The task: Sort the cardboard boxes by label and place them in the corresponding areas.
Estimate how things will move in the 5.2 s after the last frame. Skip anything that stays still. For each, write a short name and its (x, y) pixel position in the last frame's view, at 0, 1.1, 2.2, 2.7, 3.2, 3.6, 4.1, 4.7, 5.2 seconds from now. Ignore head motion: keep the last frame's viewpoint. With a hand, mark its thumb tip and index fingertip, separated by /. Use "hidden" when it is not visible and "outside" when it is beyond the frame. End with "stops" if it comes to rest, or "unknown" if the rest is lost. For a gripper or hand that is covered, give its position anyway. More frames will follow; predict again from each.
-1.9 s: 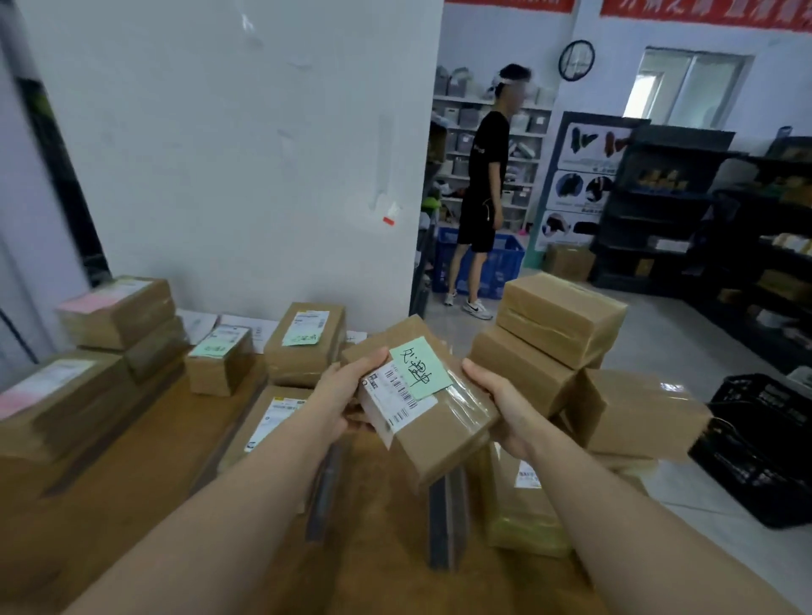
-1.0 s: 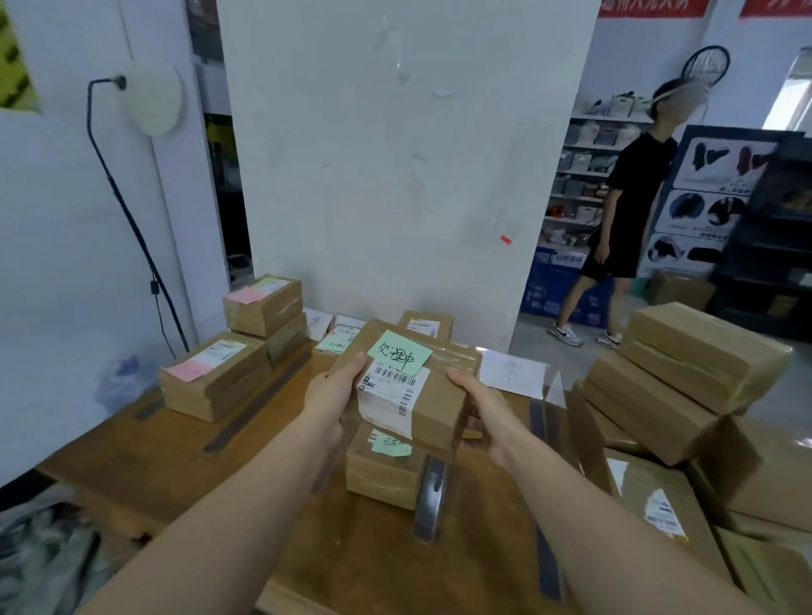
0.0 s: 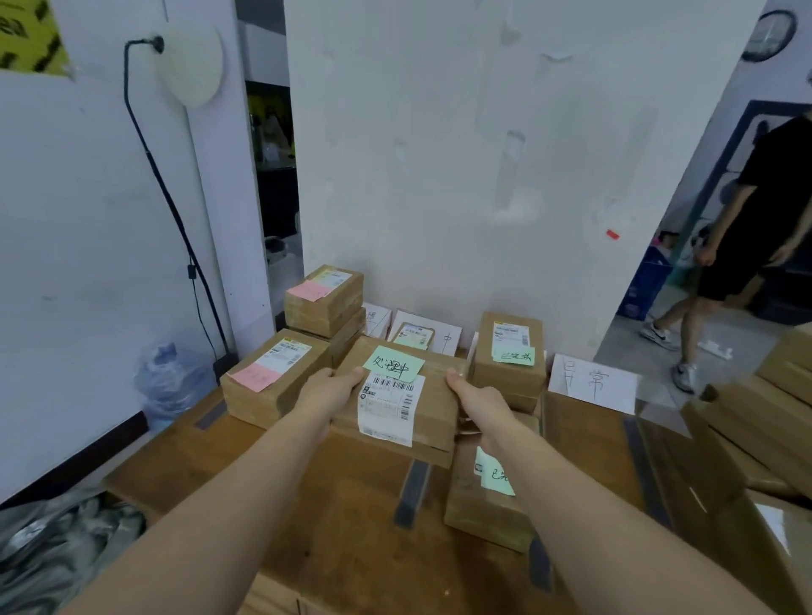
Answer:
left hand: (362, 362)/(338, 370) (366, 374)/(358, 376) (373, 393)/(373, 379) (432, 351)/(438, 341) (598, 389)/(603, 379) outside outside outside outside
right hand: (445, 370)/(455, 396) (426, 384)/(441, 385) (415, 392)/(422, 384) (476, 376)/(490, 363) (674, 446)/(693, 425) outside outside outside outside

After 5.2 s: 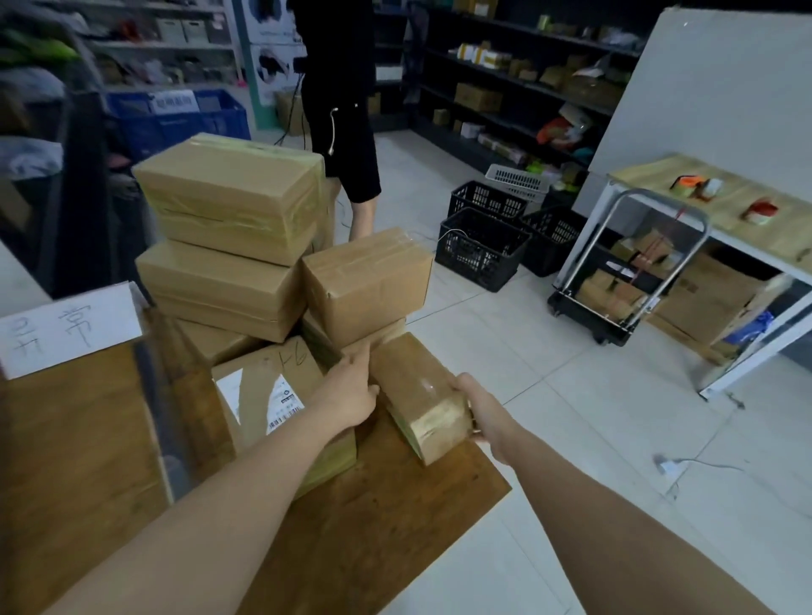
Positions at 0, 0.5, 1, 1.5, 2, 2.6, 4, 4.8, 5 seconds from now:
small cardboard box with green 异常 note: (417, 396) (422, 395) (395, 400) (257, 392) (44, 408) outside (60, 375) (53, 381) (53, 381)
left hand: (378, 382)/(366, 338) (393, 360)/(383, 349) (366, 347)/(342, 334) (211, 368)/(121, 346) outside outside (43, 409)/(11, 387) (80, 341)/(66, 318) (150, 340)/(144, 309)
right hand: (448, 379)/(440, 397) (486, 371)/(451, 400) (420, 360)/(406, 383) (293, 372)/(294, 373) (59, 385)/(127, 380) (44, 380)/(52, 390) (85, 373)/(93, 368) (133, 338)/(141, 313) (217, 329)/(224, 294)

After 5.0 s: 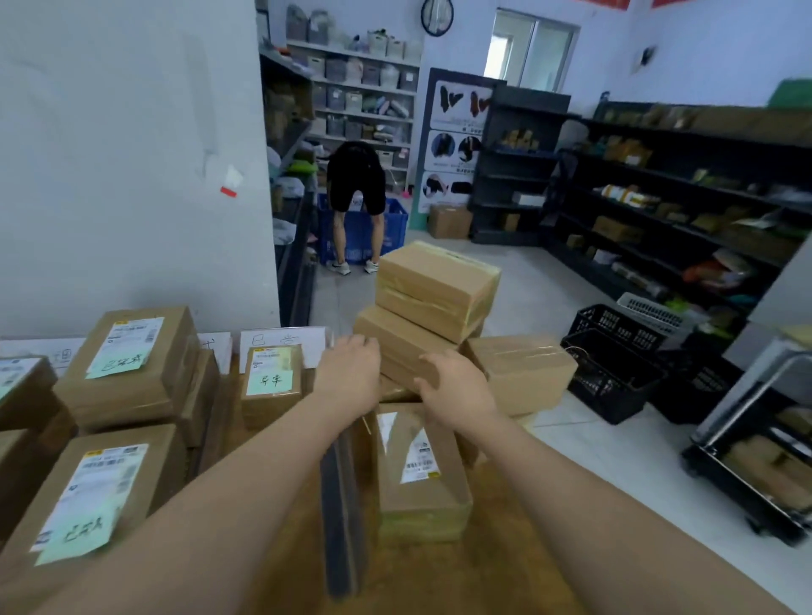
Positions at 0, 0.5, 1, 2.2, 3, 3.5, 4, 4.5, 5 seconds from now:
cardboard box with green 已完成 note: (520, 373) (520, 373) (511, 373) (520, 398) (446, 344) (403, 354) (376, 374) (341, 377) (299, 388)
left hand: (374, 369)/(373, 348) (476, 372)/(476, 348) (509, 375)/(482, 348) (508, 408)/(490, 382) (400, 304)/(381, 355) (393, 336)/(378, 380) (318, 356)/(350, 389) (298, 369)/(319, 405) (286, 376)/(216, 403)
right hand: (416, 374)/(421, 352) (521, 386)/(532, 359) (537, 379)/(558, 352) (579, 368)/(576, 382) (526, 316)/(512, 333) (504, 308)/(473, 336) (453, 342)/(440, 342) (413, 345)/(410, 353) (379, 376)/(376, 370)

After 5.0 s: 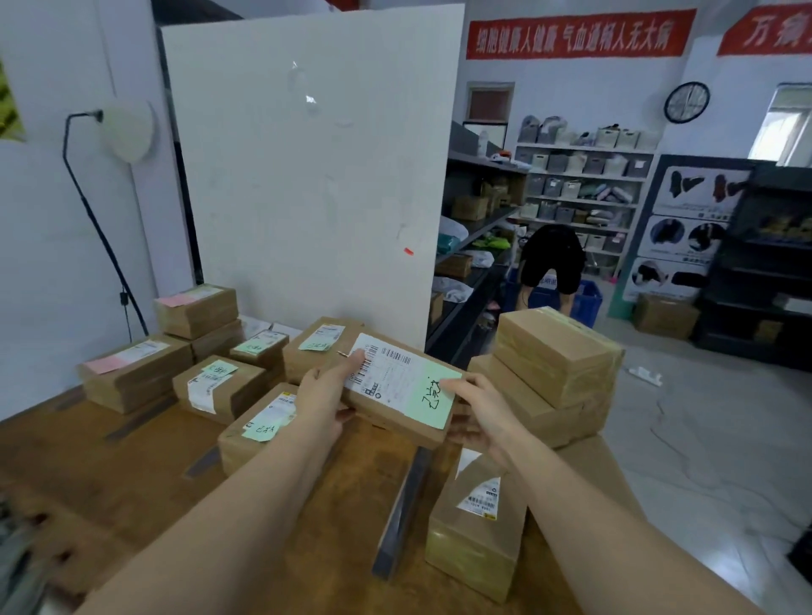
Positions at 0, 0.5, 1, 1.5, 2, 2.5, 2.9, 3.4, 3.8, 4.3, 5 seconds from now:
cardboard box with green 已完成 note: (398, 387) (356, 373) (284, 377) (283, 389) (289, 397) (279, 397) stops
large cardboard box with torn label and green 异常 note: (478, 517) (478, 517) (478, 517) (478, 517) (478, 517) (478, 517) (478, 517) (478, 517) (483, 512) (505, 539) (513, 515)
left hand: (373, 353)/(340, 366) (338, 379)/(337, 376) (243, 361)/(252, 359) (242, 363)/(246, 369) (253, 369)/(257, 372) (296, 359)/(300, 343) (393, 404)/(396, 395) (479, 487)/(477, 467) (476, 506)/(463, 457) (474, 494)/(496, 489) (479, 449)/(476, 466)
right hand: (439, 383)/(444, 382) (376, 370)/(384, 379) (274, 372)/(279, 379) (266, 377)/(270, 385) (279, 379)/(282, 380) (314, 378)/(332, 377) (423, 415)/(438, 420) (517, 496)/(537, 491) (505, 514)/(517, 518) (474, 511)/(550, 529) (567, 530)/(523, 535)

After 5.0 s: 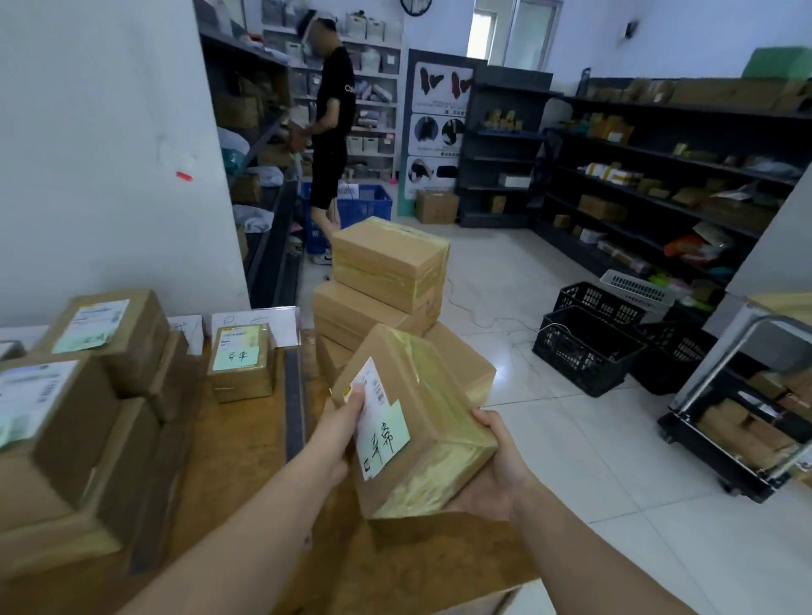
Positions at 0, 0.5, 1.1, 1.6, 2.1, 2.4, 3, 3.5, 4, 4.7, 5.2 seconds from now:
large cardboard box with torn label and green 异常 note: (409, 422) (369, 427) (265, 415) (200, 406) (219, 418) (225, 429) (232, 398) stops
yellow-taped cardboard box with green 处理中 note: (390, 262) (390, 262) (390, 262) (390, 262) (390, 262) (390, 262) (390, 262) (390, 262) (389, 262) (388, 247) (368, 243)
left hand: (365, 381)/(363, 397) (331, 397)/(311, 397) (216, 391)/(217, 382) (169, 389)/(177, 381) (197, 420)/(206, 416) (212, 434)/(194, 414) (243, 379)/(228, 361) (347, 286)/(336, 267) (389, 286)/(366, 260) (377, 240)/(347, 234) (359, 241)/(339, 244)
right hand: (462, 414)/(425, 435) (418, 392)/(402, 401) (292, 370)/(304, 376) (245, 384)/(258, 386) (262, 407)/(271, 404) (266, 419)/(272, 411) (264, 378)/(277, 360) (369, 262)/(386, 241) (399, 272)/(419, 230) (443, 229)/(431, 256) (422, 223)/(408, 238)

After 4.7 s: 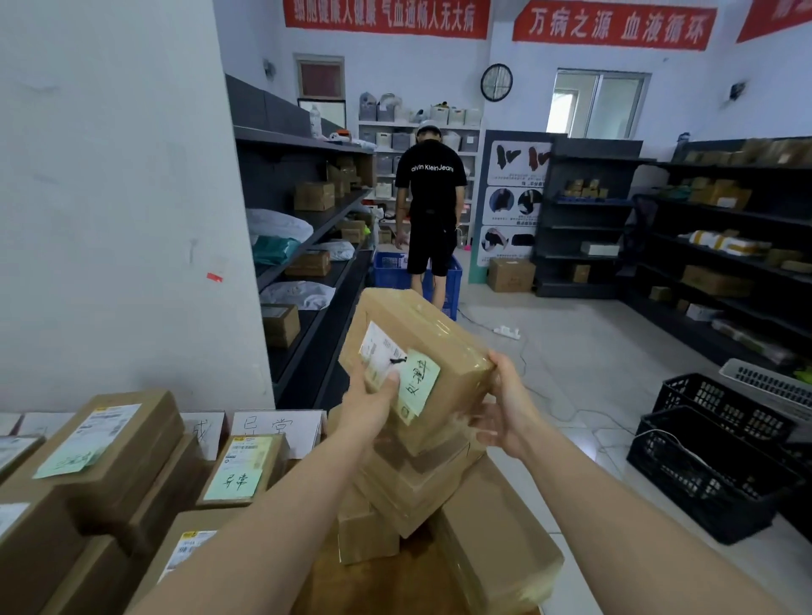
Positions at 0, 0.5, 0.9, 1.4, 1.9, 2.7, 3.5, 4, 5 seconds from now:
yellow-taped cardboard box with green 处理中 note: (416, 368) (388, 368) (293, 384) outside outside outside outside outside outside
left hand: (396, 367)/(365, 353) (369, 373)/(347, 372) (252, 387)/(232, 377) outside outside outside outside outside outside
right hand: (485, 356)/(473, 382) (454, 352)/(438, 365) (323, 386)/(341, 378) outside/(52, 453) outside outside outside outside outside

